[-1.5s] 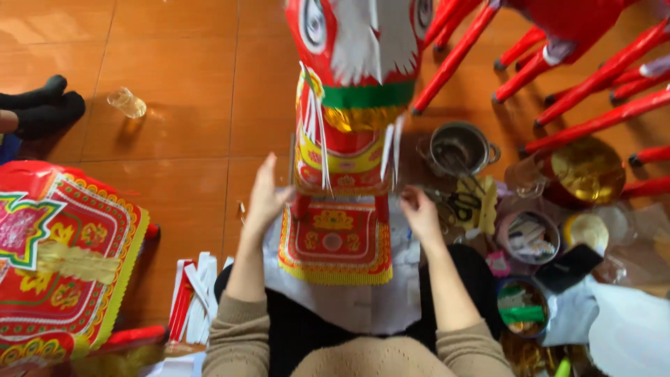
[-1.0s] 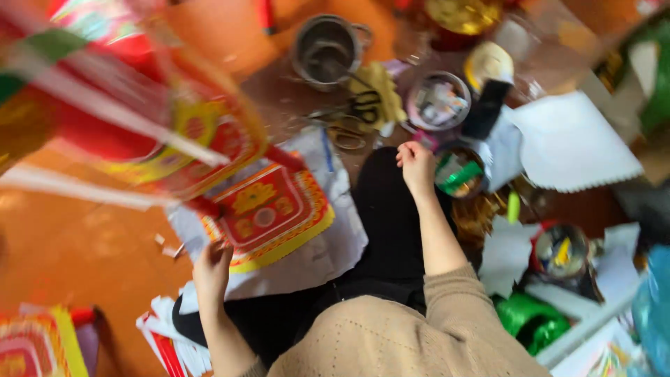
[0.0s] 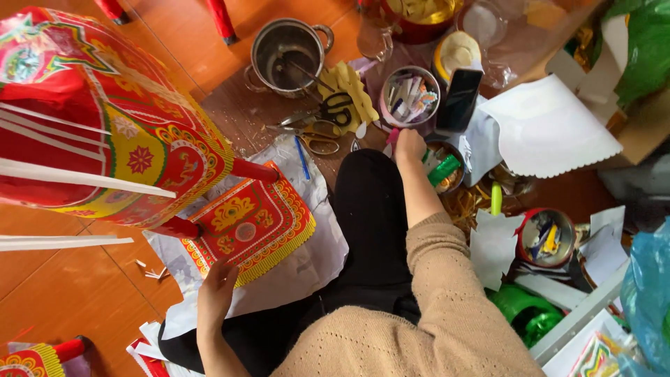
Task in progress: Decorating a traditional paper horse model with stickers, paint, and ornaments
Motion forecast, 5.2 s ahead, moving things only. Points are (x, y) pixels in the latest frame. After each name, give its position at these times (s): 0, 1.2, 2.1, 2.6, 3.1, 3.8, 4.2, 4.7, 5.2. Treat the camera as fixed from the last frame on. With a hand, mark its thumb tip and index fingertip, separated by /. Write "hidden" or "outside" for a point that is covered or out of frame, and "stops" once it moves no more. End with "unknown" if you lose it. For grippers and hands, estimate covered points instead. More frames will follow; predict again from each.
large pink paper flower: (394, 138) (258, 244) (230, 249) (227, 268) (236, 255) (266, 243) (215, 260) (195, 256) (209, 253)
thin glue stick: hidden hidden hidden hidden (272, 115) (264, 182) (405, 120) (333, 182) (244, 259)
left hand: (235, 270)/(230, 259) (268, 254)/(259, 236) (209, 256)/(222, 247) (222, 261)/(227, 265) (228, 250)/(232, 250) (265, 248)/(263, 258) (208, 256)/(212, 249) (200, 261)/(187, 249) (207, 259)/(202, 246)
right hand: (410, 137)/(404, 139) (263, 226)/(277, 238) (391, 148)/(398, 127) (306, 89)/(303, 83) (284, 135)/(278, 130) (280, 222)/(281, 223) (396, 158)/(402, 152) (358, 194)/(348, 182) (287, 265)/(267, 262)

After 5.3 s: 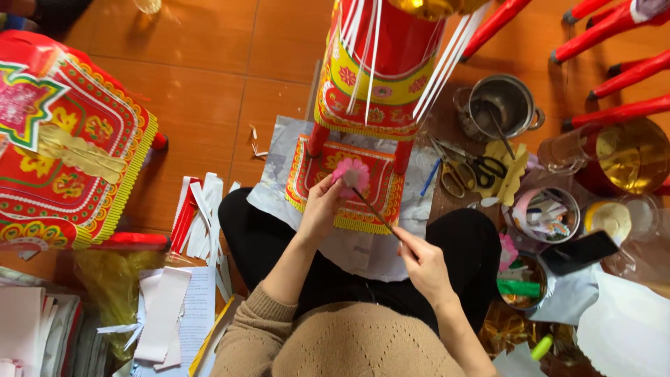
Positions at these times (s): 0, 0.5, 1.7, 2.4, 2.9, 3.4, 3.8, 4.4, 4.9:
large pink paper flower: (351, 177) (349, 178) (369, 196) (372, 200) (371, 202) (413, 226) (447, 228) (444, 239) (428, 225)
thin glue stick: (377, 214) (390, 208) hidden hidden hidden hidden hidden hidden hidden
small purple paper flower: hidden hidden hidden hidden (529, 236) (470, 230) (429, 223) (422, 227) (495, 217)
left hand: (343, 178)/(350, 169) (340, 178)/(348, 171) (358, 194)/(360, 193) (364, 199)/(367, 195) (361, 201)/(363, 199) (412, 228)/(418, 228) (440, 230)/(450, 228) (435, 239)/(448, 238) (419, 228)/(428, 227)
right hand: (401, 243)/(392, 227) (413, 238)/(408, 220) (547, 260)/(539, 258) (547, 229)/(543, 224) (551, 234)/(550, 232) (496, 230)/(492, 226) (456, 217)/(446, 229) (455, 222)/(444, 239) (508, 231)/(518, 225)

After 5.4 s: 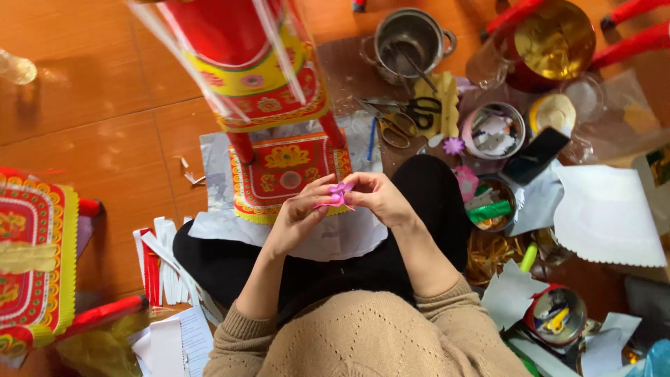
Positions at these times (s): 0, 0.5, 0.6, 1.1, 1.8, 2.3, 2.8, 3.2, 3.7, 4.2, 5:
large pink paper flower: (333, 199) (283, 182) (282, 183) (277, 183) (277, 187) (288, 178) (287, 168) (276, 163) (273, 157) (279, 154) (312, 153)
thin glue stick: hidden hidden hidden hidden hidden hidden (397, 52) (385, 83) (314, 180) (326, 179) hidden
small purple paper flower: (341, 190) (307, 184) (283, 200) (277, 180) (277, 183) hidden hidden hidden hidden hidden hidden
left hand: (330, 207)/(340, 199) (271, 185)/(276, 178) (271, 185)/(277, 175) (278, 189)/(277, 178) (286, 189)/(272, 169) (273, 174)/(277, 167) (281, 171)/(280, 162) (269, 165)/(272, 159) (263, 161)/(270, 154) (269, 161)/(276, 156) (290, 154)/(308, 150)
right hand: (342, 196)/(341, 187) (303, 190)/(305, 185) (285, 200)/(286, 198) (277, 189)/(279, 167) (274, 189)/(280, 180) (294, 182)/(292, 186) (394, 69)/(396, 67) (401, 122)/(397, 110) (347, 205)/(333, 195) (358, 201)/(346, 191) (318, 160)/(307, 157)

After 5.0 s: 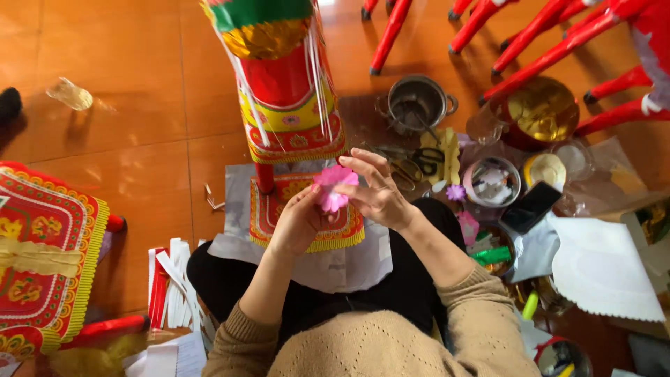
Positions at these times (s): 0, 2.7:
large pink paper flower: (335, 187) outside
left hand: (316, 188)/(331, 185) outside
right hand: (341, 193)/(334, 188) outside

